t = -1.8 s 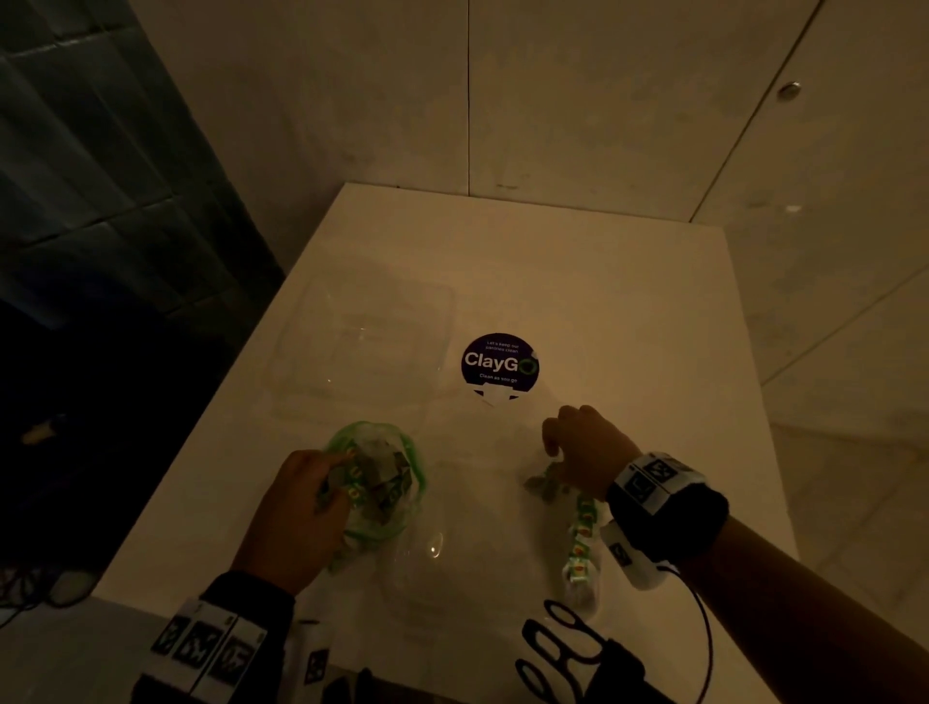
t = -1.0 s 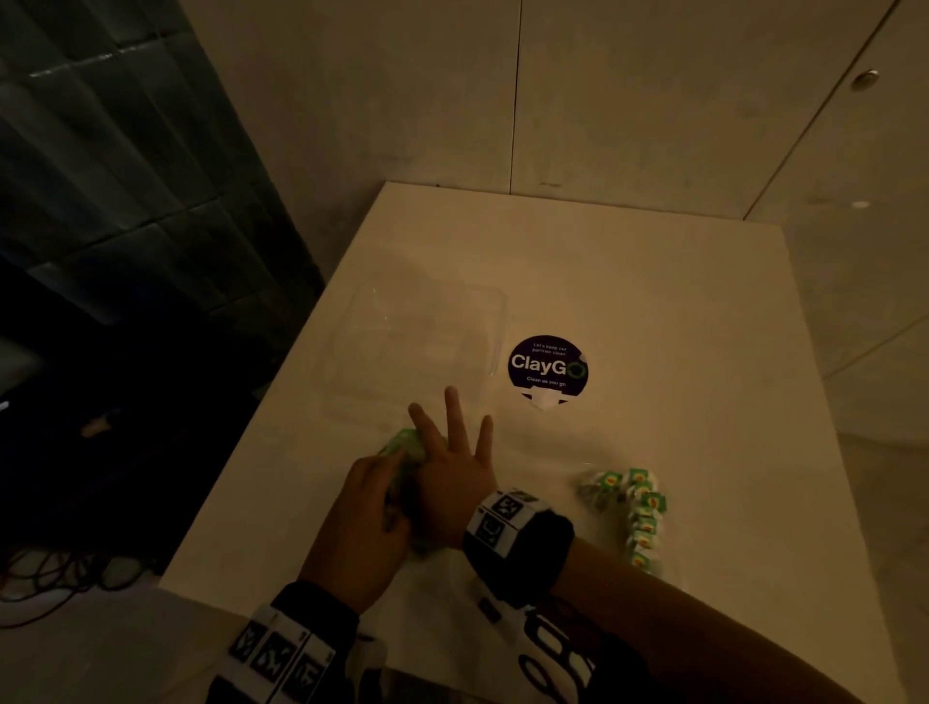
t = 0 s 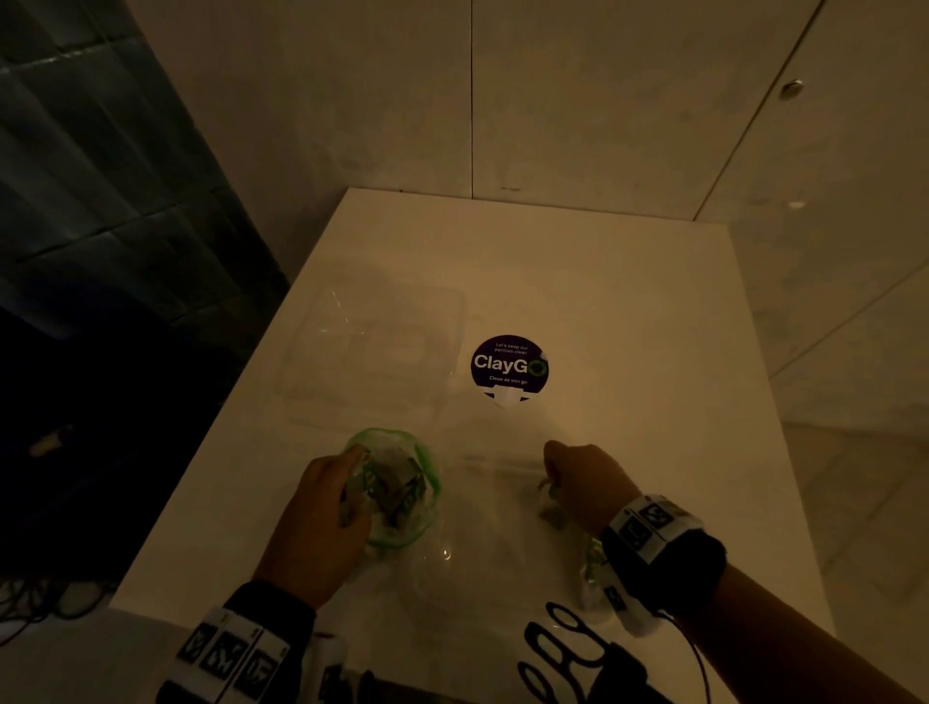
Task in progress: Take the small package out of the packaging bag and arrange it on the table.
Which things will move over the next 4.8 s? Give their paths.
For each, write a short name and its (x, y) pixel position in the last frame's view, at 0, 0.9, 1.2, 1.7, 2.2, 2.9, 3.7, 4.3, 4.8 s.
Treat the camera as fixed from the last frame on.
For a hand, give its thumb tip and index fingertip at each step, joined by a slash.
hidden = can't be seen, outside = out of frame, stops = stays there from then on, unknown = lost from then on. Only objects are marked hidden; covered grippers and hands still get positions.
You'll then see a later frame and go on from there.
green translucent plastic bag: (392, 488) (394, 487) (395, 487) (393, 487) (362, 484) (390, 487) (372, 487) (357, 479) (379, 489)
small green-and-white packet: (549, 494) hidden hidden (568, 474) stops
right hand: (559, 478)/(555, 475) (545, 488)/(525, 466) (545, 492)/(539, 480) (432, 491)/(417, 466) (357, 477)/(359, 473) (566, 493)/(568, 499) (378, 508)/(364, 472) (365, 492)/(365, 456) (393, 453)/(385, 449)

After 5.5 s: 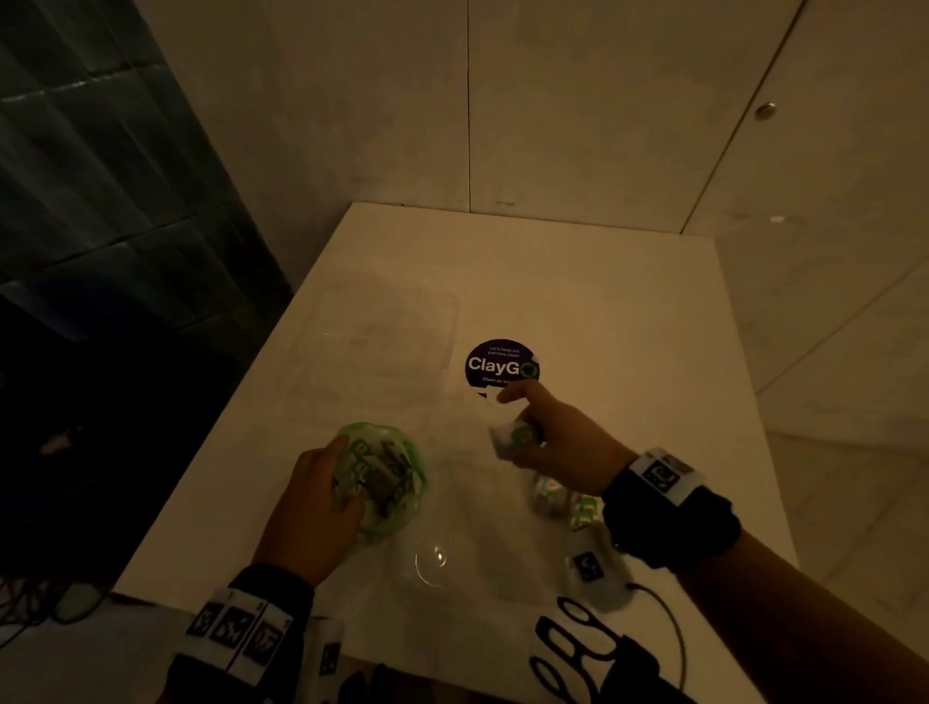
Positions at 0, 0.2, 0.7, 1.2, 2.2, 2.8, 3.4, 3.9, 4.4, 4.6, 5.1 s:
green translucent plastic bag: (379, 480) (381, 480) (381, 482) (366, 476) (376, 484) (378, 478) (378, 480) (376, 483) (362, 457) (363, 459) (363, 475)
small green-and-white packet: (512, 438) (542, 495) (543, 493) (544, 489) (544, 489) (544, 489) (544, 489) (544, 489) (544, 489) (544, 489) hidden
small green-and-white packet: hidden hidden hidden hidden (399, 449) (544, 522) (536, 514) (533, 505) (529, 495) (529, 495) hidden
left hand: (355, 491)/(345, 432) (358, 494)/(346, 435) (355, 498)/(346, 438) (358, 487)/(347, 434) (341, 497)/(333, 436) (352, 497)/(342, 438) (350, 498)/(338, 438) (348, 496)/(333, 434) (336, 489)/(326, 436) (334, 493)/(321, 439) (345, 466)/(329, 423)
right hand: (504, 445)/(500, 399) (563, 484)/(537, 474) (545, 504)/(551, 494) (372, 486)/(380, 490) (414, 460)/(419, 454) (548, 512)/(543, 514) (546, 490)/(550, 476) (491, 476)/(493, 466) (339, 507)/(341, 489) (337, 513)/(341, 499) (364, 458)/(364, 435)

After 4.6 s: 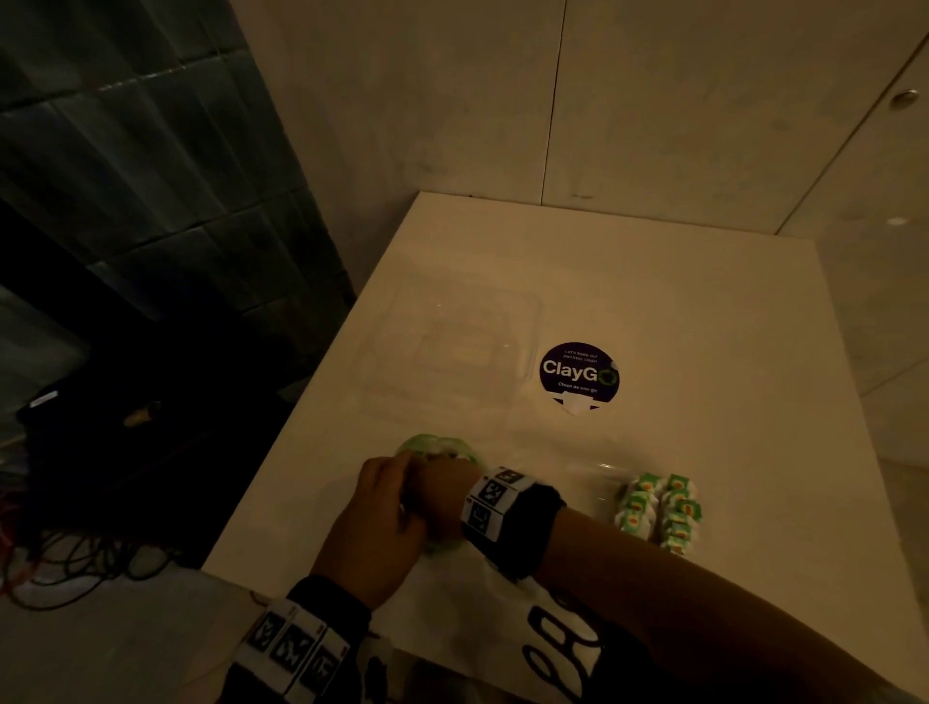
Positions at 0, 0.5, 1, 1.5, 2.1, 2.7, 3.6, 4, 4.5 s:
green translucent plastic bag: (434, 459) (439, 478) stops
bunch of small green-and-white packets: hidden (454, 468) (544, 497) (563, 500) (566, 525) (558, 514) (544, 510) (525, 522) (560, 524)
small green-and-white packet: hidden hidden hidden hidden hidden hidden (663, 500) (637, 551) (650, 553)
left hand: (423, 500)/(408, 442) (444, 477)/(426, 430) (539, 471)/(571, 437) (541, 480)/(550, 452) (565, 522)/(564, 486) (552, 509)/(555, 484) (542, 505)/(553, 486) (523, 519)/(538, 500) (567, 527)/(579, 497)
right hand: (419, 517)/(420, 501) (460, 469)/(457, 444) (546, 485)/(523, 450) (556, 503)/(579, 491) (582, 496)/(585, 480) (600, 527)/(604, 520) (672, 486)/(662, 480) (645, 532)/(647, 538) (615, 498)/(617, 503)

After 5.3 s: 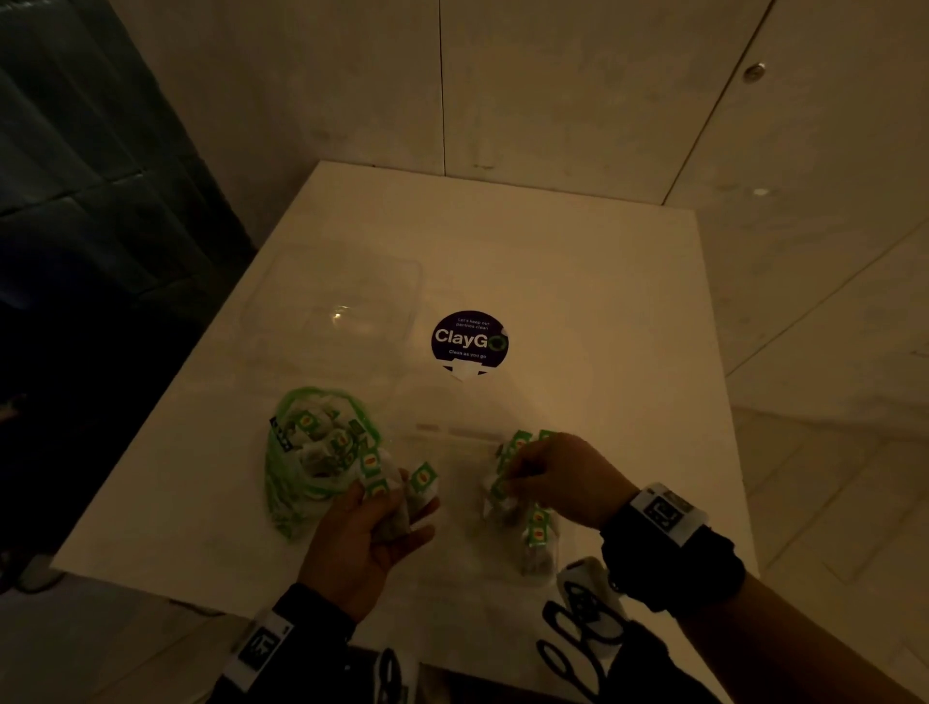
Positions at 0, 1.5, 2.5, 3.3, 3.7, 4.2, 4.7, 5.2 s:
small green-and-white packet: (422, 483) (499, 539) (497, 535) (500, 560) (496, 543) stops
small green-and-white packet: hidden hidden (440, 524) (410, 510) (429, 507) (474, 455) (467, 447) (464, 438)
left hand: (399, 490)/(411, 473) (389, 498)/(405, 471) (451, 537)/(456, 511) (414, 520)/(412, 504) (422, 519)/(428, 504) (428, 509)/(432, 482) (354, 505)/(360, 486) (297, 427)/(302, 402)
right hand: (506, 480)/(505, 483) (504, 519)/(493, 509) (488, 488)/(484, 486) (494, 545)/(485, 536) (502, 500)/(496, 495) (490, 436)/(480, 433) (467, 445)/(474, 429) (454, 414)/(459, 398)

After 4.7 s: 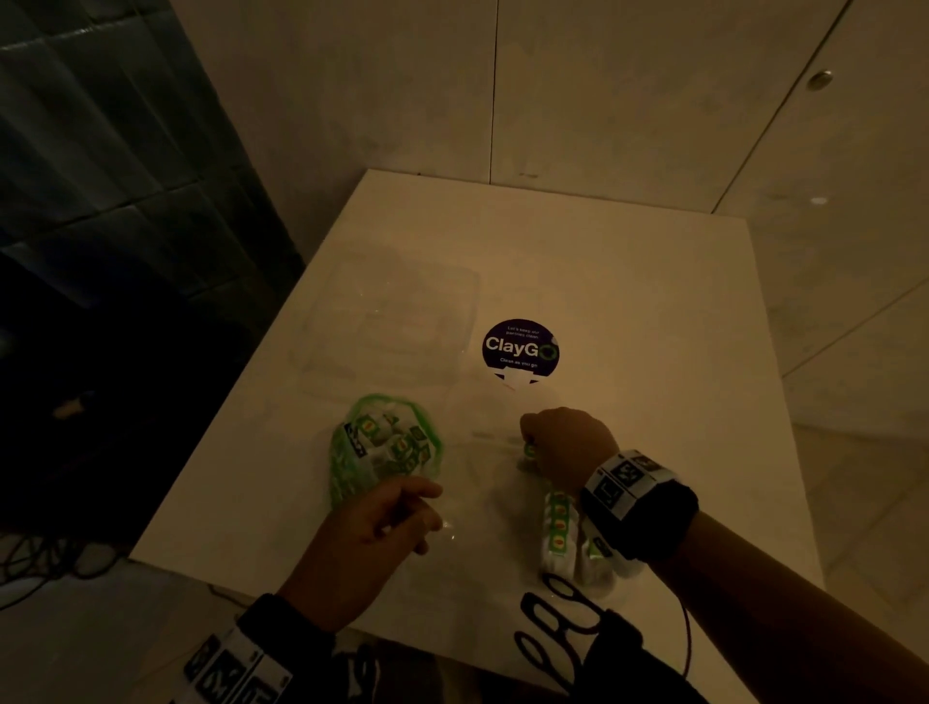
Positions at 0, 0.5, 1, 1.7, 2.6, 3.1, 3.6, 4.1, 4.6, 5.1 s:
green translucent plastic bag: (385, 450) (392, 455) (370, 456) (354, 453) (341, 470) (349, 456) (367, 448) (372, 467) (382, 458) (378, 467)
left hand: (432, 512)/(439, 494) (372, 433)/(376, 409) (334, 438)/(352, 409) (317, 433)/(310, 435) (305, 407)/(328, 428) (302, 424)/(337, 415) (313, 434)/(313, 434) (328, 427)/(331, 442) (344, 429)/(350, 391) (345, 433)/(360, 396)
right hand: (526, 454)/(532, 439) (515, 424)/(518, 407) (342, 471)/(349, 456) (354, 397)/(340, 412) (349, 417)/(355, 430) (350, 405)/(382, 391) (400, 418)/(388, 418) (381, 415)/(378, 412) (385, 423)/(379, 409) (366, 422)/(363, 388)

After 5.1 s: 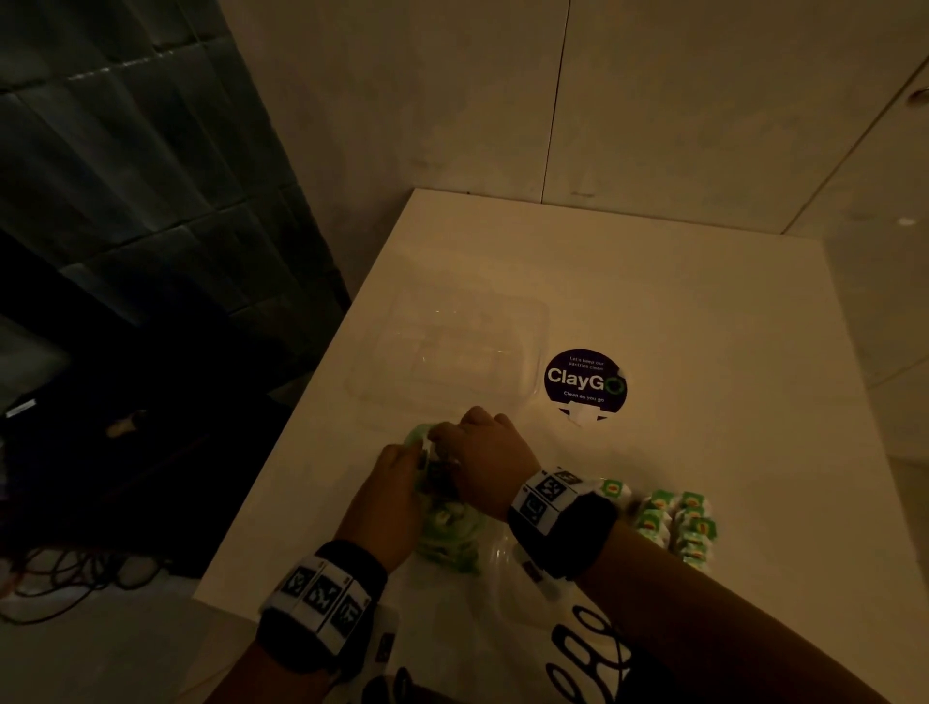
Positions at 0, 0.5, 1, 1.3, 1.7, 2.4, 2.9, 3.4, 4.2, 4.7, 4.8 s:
green translucent plastic bag: (444, 511) (448, 502) (456, 500) (461, 502) (459, 507) (473, 510) (453, 492) stops
small green-and-white packet: hidden (517, 435) (605, 506) (604, 514) (608, 504) (608, 504) (608, 504) (608, 504) (608, 504) (608, 504) hidden
small green-and-white packet: hidden hidden hidden hidden hidden (510, 473) (603, 476) (610, 521) (620, 515) (620, 515) hidden
small green-and-white packet: hidden hidden hidden hidden hidden (481, 475) (516, 509) (580, 551) (606, 527) (614, 528) hidden
left hand: (416, 479)/(429, 437) (415, 484)/(423, 437) (430, 481)/(447, 434) (432, 485)/(451, 436) (436, 488)/(450, 437) (485, 490)/(474, 439) (518, 488)/(534, 478) (583, 541)/(579, 544) (597, 521)/(584, 509) (588, 532)/(568, 482) (561, 504)/(558, 473)
right hand: (438, 467)/(432, 429) (532, 416)/(534, 417) (615, 500)/(614, 495) (601, 480)/(606, 477) (473, 497)/(492, 485) (503, 470)/(505, 482) (618, 466)/(616, 460) (608, 516)/(606, 510) (690, 495)/(698, 493) (637, 484)/(637, 480) (588, 484)/(584, 474)

